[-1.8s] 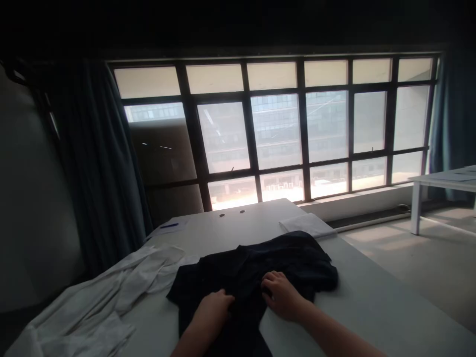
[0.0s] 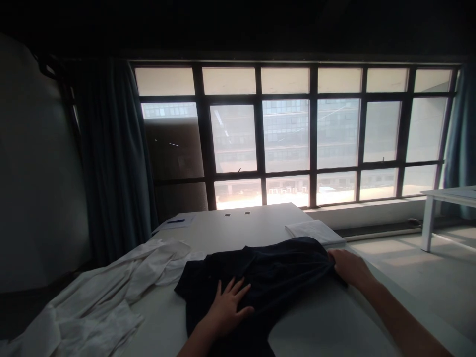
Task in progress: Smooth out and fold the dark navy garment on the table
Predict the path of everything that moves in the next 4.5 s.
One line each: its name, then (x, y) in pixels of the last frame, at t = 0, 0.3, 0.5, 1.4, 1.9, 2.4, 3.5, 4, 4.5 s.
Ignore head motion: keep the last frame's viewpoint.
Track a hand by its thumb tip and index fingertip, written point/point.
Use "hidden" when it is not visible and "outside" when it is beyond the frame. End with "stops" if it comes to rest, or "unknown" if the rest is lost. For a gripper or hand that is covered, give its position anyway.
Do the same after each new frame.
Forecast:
dark navy shirt: (259, 283) (262, 283) (265, 286) (275, 304) (273, 302) (279, 320) stops
left hand: (255, 312)/(252, 285) (256, 328)/(252, 286) (253, 340)/(251, 290) (250, 329)/(244, 301) (229, 300)/(226, 284) unknown
right hand: (341, 262)/(333, 263) (358, 267)/(352, 270) (355, 262)/(351, 265) (293, 289)/(291, 271) (303, 284)/(304, 268) (312, 287)/(315, 283) (295, 286)/(293, 283) (296, 286)/(293, 282) (301, 281)/(300, 274)

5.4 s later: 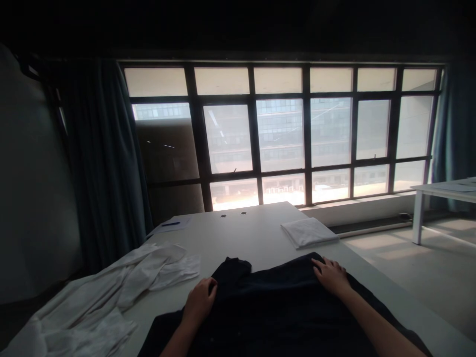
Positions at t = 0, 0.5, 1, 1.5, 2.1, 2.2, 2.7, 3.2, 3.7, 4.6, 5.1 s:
left hand: (214, 286)/(217, 286) (214, 287)/(216, 287) (215, 289)/(217, 260) (208, 285)/(205, 270) (210, 288)/(212, 277) (210, 288)/(212, 279) (204, 285)/(212, 280) (231, 302)/(234, 286) (237, 302)/(234, 280) (248, 328)/(252, 293) (280, 348)/(281, 309)
right hand: (316, 269)/(314, 260) (314, 269)/(315, 260) (320, 263)/(322, 248) (318, 269)/(318, 258) (318, 269)/(319, 261) (318, 269)/(319, 261) (319, 269)/(320, 258) (318, 269)/(319, 260) (319, 269)/(322, 256) (278, 307)/(272, 288) (278, 305)/(272, 284)

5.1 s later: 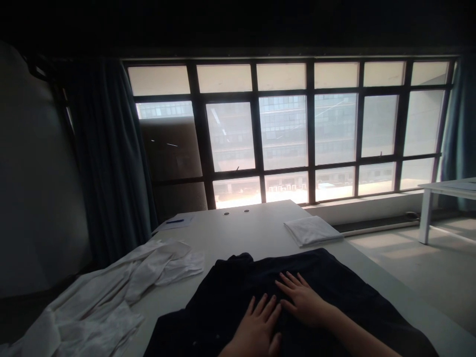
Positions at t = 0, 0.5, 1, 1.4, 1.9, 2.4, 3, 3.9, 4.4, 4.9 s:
left hand: (284, 343)/(285, 306) (254, 306)/(249, 278) (244, 294)/(240, 276) unknown
right hand: (282, 302)/(276, 281) (323, 264)/(329, 250) (325, 258)/(322, 254) (325, 262)/(321, 252) (329, 255)/(326, 250) (326, 256)/(322, 252) (310, 269)/(310, 258) (277, 320)/(268, 293) (304, 279)/(304, 264) unknown

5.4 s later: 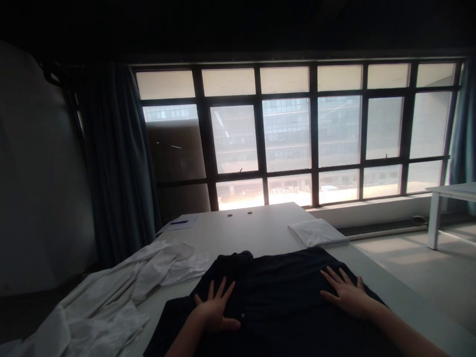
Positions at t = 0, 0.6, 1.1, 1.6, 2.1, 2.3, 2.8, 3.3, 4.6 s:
right hand: (323, 293)/(319, 273) (361, 285)/(360, 275) (356, 282)/(354, 278) (356, 283)/(355, 282) (358, 282)/(352, 278) (358, 279)/(353, 278) (361, 285)/(354, 281) (360, 281)/(354, 279) (362, 285)/(354, 280)

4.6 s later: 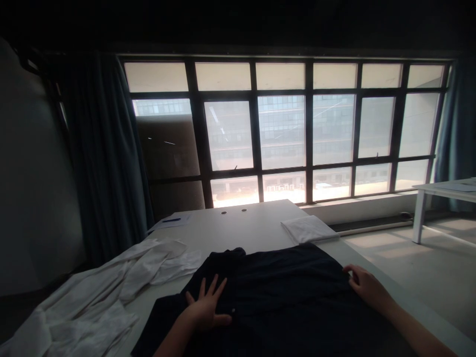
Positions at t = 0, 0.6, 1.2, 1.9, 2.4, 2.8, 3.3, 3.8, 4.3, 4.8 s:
left hand: (226, 324)/(225, 279) (226, 324)/(225, 279) (227, 323)/(226, 279) (227, 323)/(226, 279) (226, 322)/(223, 280) (242, 324)/(236, 284) (255, 330)/(259, 298) (227, 333)/(233, 301) (227, 319)/(231, 292) (238, 356)/(239, 338)
right hand: (351, 279)/(344, 274) (352, 280)/(341, 273) (352, 280)/(343, 275) (350, 281)/(345, 275) (330, 292)/(325, 274) (333, 289)/(334, 271) unknown

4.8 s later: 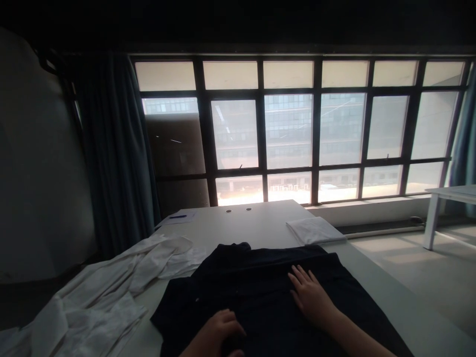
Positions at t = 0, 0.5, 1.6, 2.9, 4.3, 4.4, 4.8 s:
left hand: (244, 353)/(244, 336) (239, 345)/(244, 313) (254, 345)/(254, 341) (220, 316)/(233, 300) (241, 346)/(237, 342) (246, 354)/(235, 350) outside
right hand: (291, 291)/(286, 276) outside/(250, 345) (262, 344)/(260, 341) (275, 316)/(270, 310) (270, 331)/(265, 333) (267, 337)/(263, 334) (262, 351)/(259, 338)

